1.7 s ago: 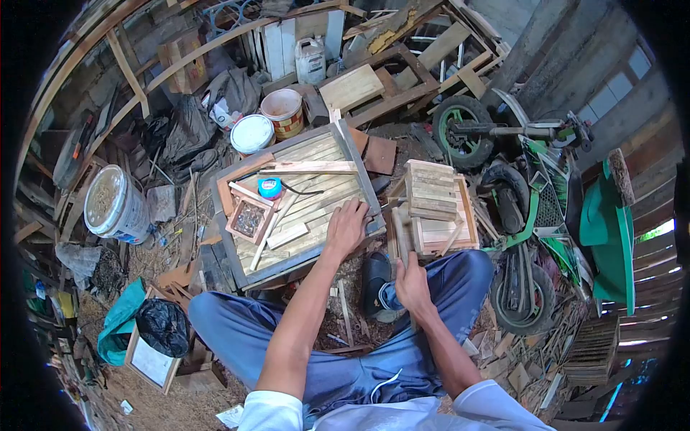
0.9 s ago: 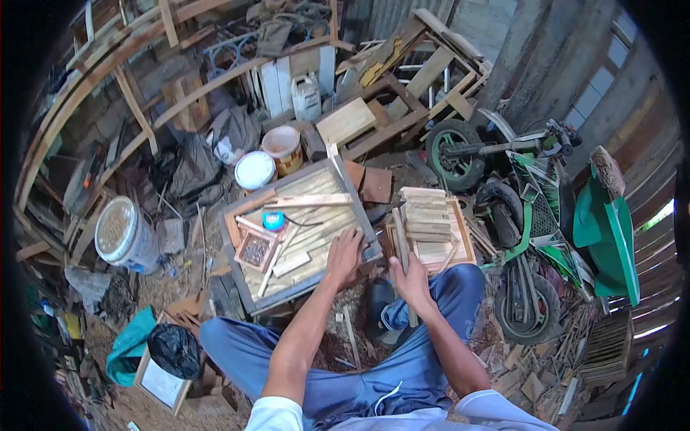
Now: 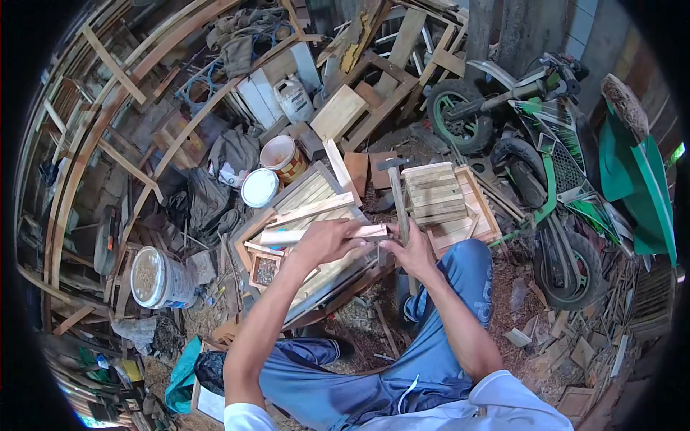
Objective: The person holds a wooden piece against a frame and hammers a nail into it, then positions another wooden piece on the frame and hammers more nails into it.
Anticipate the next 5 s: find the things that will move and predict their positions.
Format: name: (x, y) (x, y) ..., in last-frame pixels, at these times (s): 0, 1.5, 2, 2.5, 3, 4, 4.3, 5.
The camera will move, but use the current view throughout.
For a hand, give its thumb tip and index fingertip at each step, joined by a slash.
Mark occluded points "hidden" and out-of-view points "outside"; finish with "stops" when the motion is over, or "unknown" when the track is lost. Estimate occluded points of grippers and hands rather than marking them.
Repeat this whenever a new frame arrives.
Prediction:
hammer with wooden handle: (402, 215) (405, 251) (409, 263) (404, 246) (397, 245) (391, 235) stops
L-shaped joined wooden strips: (329, 234) (318, 261) (329, 225) (332, 233) (332, 233) (330, 233) (331, 234) (325, 233)
left hand: (366, 245)/(355, 229) (367, 255)/(347, 241) (367, 234)/(364, 222) (384, 243)/(367, 228) (384, 243)/(365, 230) (387, 243)/(363, 228) (387, 243)/(364, 228) (377, 233)/(355, 225)
right hand: (382, 239)/(395, 226) (405, 270)/(413, 268) (401, 263)/(411, 264) (401, 252)/(411, 248) (398, 257)/(409, 253) (395, 248)/(405, 248) (397, 250)/(407, 248) (381, 257)/(389, 236)

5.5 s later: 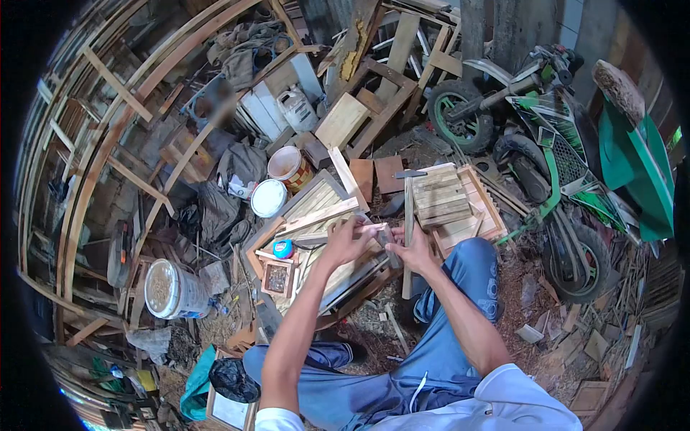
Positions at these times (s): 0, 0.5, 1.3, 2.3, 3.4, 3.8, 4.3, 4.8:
hammer with wooden handle: (409, 224) (427, 231) (403, 256) (406, 255) (402, 259) (407, 242) (399, 254) (403, 261)
L-shaped joined wooden strips: (345, 235) (326, 257) (334, 275) (336, 276) (332, 275) (324, 264) (329, 235) (351, 226)
left hand: (373, 231)/(363, 222) (370, 238)/(356, 227) (378, 251)/(363, 242) (378, 253)/(363, 241) (376, 251)/(361, 242) (373, 250)/(359, 232) (381, 253)/(360, 241) (383, 258)/(375, 251)
right hand: (385, 245)/(397, 229) (419, 235)/(423, 232) (406, 271)/(419, 270) (413, 276)/(426, 270) (408, 276)/(419, 273) (396, 265)/(410, 252) (379, 260)/(390, 260) (386, 268)/(394, 269)

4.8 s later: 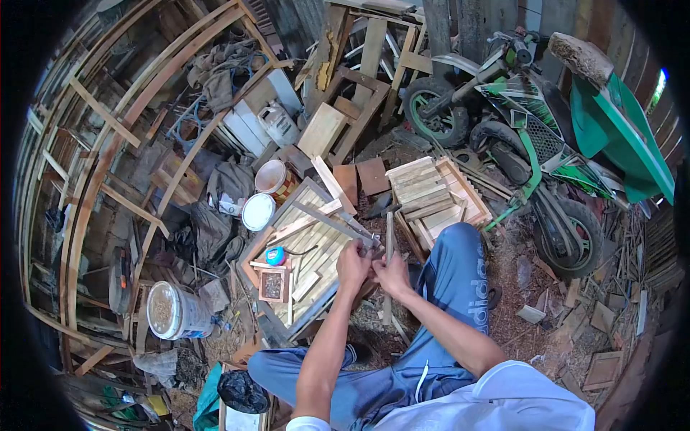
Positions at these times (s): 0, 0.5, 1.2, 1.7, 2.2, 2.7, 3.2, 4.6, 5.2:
hammer with wooden handle: (389, 253) (396, 241) (400, 242) (398, 242) (396, 234) (378, 221) (386, 221) (384, 243) (396, 255)
L-shaped joined wooden strips: (336, 225) (331, 223) (331, 221) (334, 221) (333, 225) (322, 231) (312, 270) (309, 273) (315, 273)
left hand: (370, 253)/(362, 247) (371, 249)/(361, 240) (370, 249)/(362, 244) (370, 249)/(361, 244) (366, 248)/(356, 244) (363, 257)/(354, 246) (342, 266)/(328, 259) (336, 260)/(324, 253) (345, 257)/(334, 240)
right hand: (374, 262)/(382, 263) (393, 248)/(403, 247) (398, 249)/(408, 250) (393, 249)/(403, 250) (384, 243)/(399, 242) (360, 241)/(370, 223) (374, 233)/(381, 224) (403, 256)/(404, 247) (390, 262)/(396, 255)

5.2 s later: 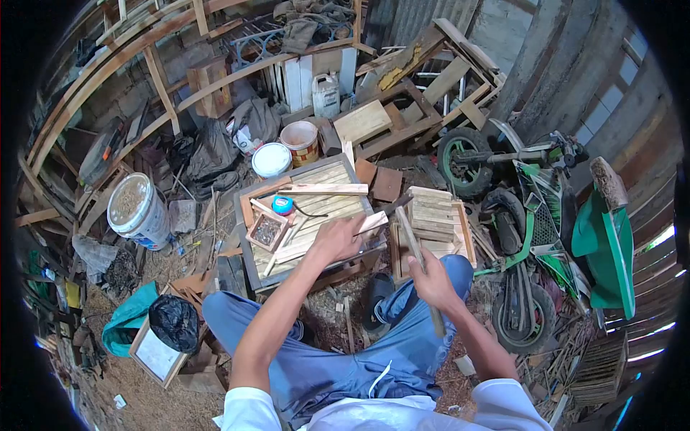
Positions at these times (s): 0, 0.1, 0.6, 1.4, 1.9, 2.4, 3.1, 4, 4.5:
hammer with wooden handle: (416, 253) (421, 249) (412, 241) (416, 234) (416, 235) (425, 243) (413, 250) (405, 253) (399, 243)
L-shaped joined wooden strips: (330, 237) (332, 237) (335, 238) (336, 245) (339, 245) (340, 246) (341, 246) (382, 239) (361, 240)
left hand: (366, 235)/(361, 217) (371, 233)/(364, 218) (374, 228)/(363, 218) (376, 234)/(364, 222) (377, 235)/(365, 224) (378, 237)/(367, 226) (382, 236)/(371, 223) (384, 224)/(372, 229) (342, 227)/(337, 202)
right hand: (411, 256)/(414, 254) (414, 256)/(417, 255) (411, 250)/(419, 252) (413, 248)/(419, 252) (415, 251)/(421, 254) (419, 259)/(423, 262) (409, 259)/(414, 262) (378, 272)/(398, 261) (372, 272)/(390, 255)

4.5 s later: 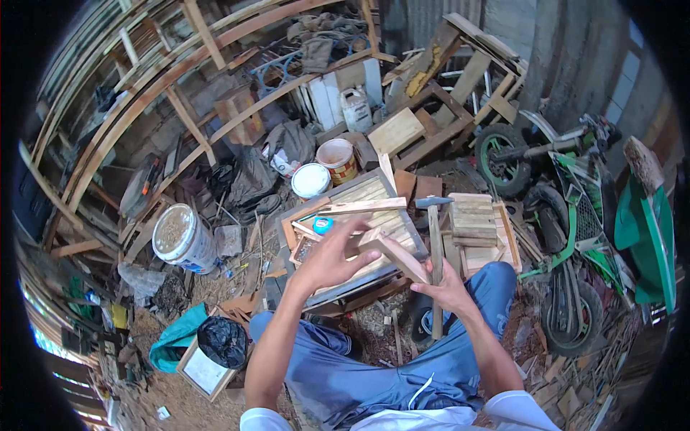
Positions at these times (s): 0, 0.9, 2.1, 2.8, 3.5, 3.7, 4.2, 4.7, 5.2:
hammer with wooden handle: (437, 256) (414, 232) (413, 237) (405, 320) (422, 271) (450, 242) (460, 230) (462, 226) (454, 230)
L-shaped joined wooden strips: (399, 256) (373, 260) (395, 247) (393, 265) (416, 247) (422, 246) (421, 228) (390, 241) (376, 242)
left hand: (375, 249)/(369, 224) (373, 273)/(372, 250) (395, 258)/(396, 231) (375, 290)/(390, 259) (403, 275)/(403, 248) (420, 260)/(411, 243) (430, 268)/(422, 238) (422, 250)/(411, 231) (420, 243)/(412, 229)
right hand: (411, 288)/(428, 270) (389, 269)/(410, 261) (418, 249)/(425, 236) (407, 284)/(431, 284) (438, 274)/(436, 256) (425, 262)/(432, 247) (429, 246)/(439, 226) (438, 242)/(440, 222) (438, 234)/(441, 220)

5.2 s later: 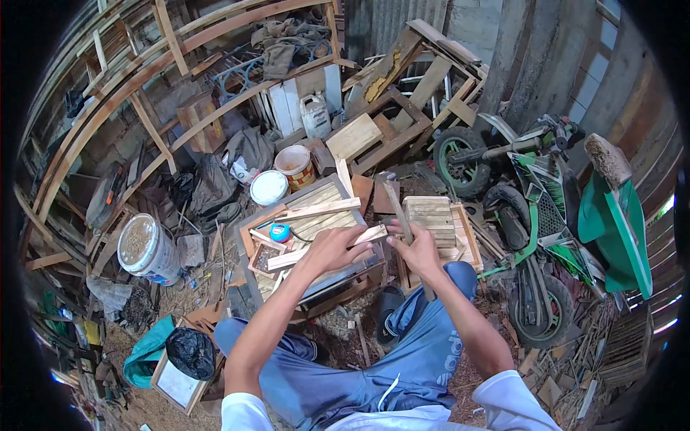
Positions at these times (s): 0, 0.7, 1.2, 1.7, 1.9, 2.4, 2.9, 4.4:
hammer with wooden handle: (406, 232) (413, 261) (398, 257) (393, 258) (400, 252) (402, 257) (401, 257) (404, 264)
L-shaped joined wooden strips: (329, 247) (321, 253) (321, 262) (323, 265) (324, 266) (326, 269) (328, 270) (330, 273)
left hand: (372, 246)/(364, 233) (364, 251)/(358, 237) (374, 253)/(355, 244) (375, 253)/(356, 248) (375, 254)/(356, 249) (374, 254)/(354, 249) (376, 257)/(357, 252) (378, 260)/(360, 254)
right hand: (390, 237)/(393, 223) (406, 263)/(409, 256) (398, 262)/(403, 256) (395, 269)/(402, 265) (398, 263)/(406, 260) (398, 266)/(405, 264) (399, 271)/(405, 267) (399, 276)/(406, 272)

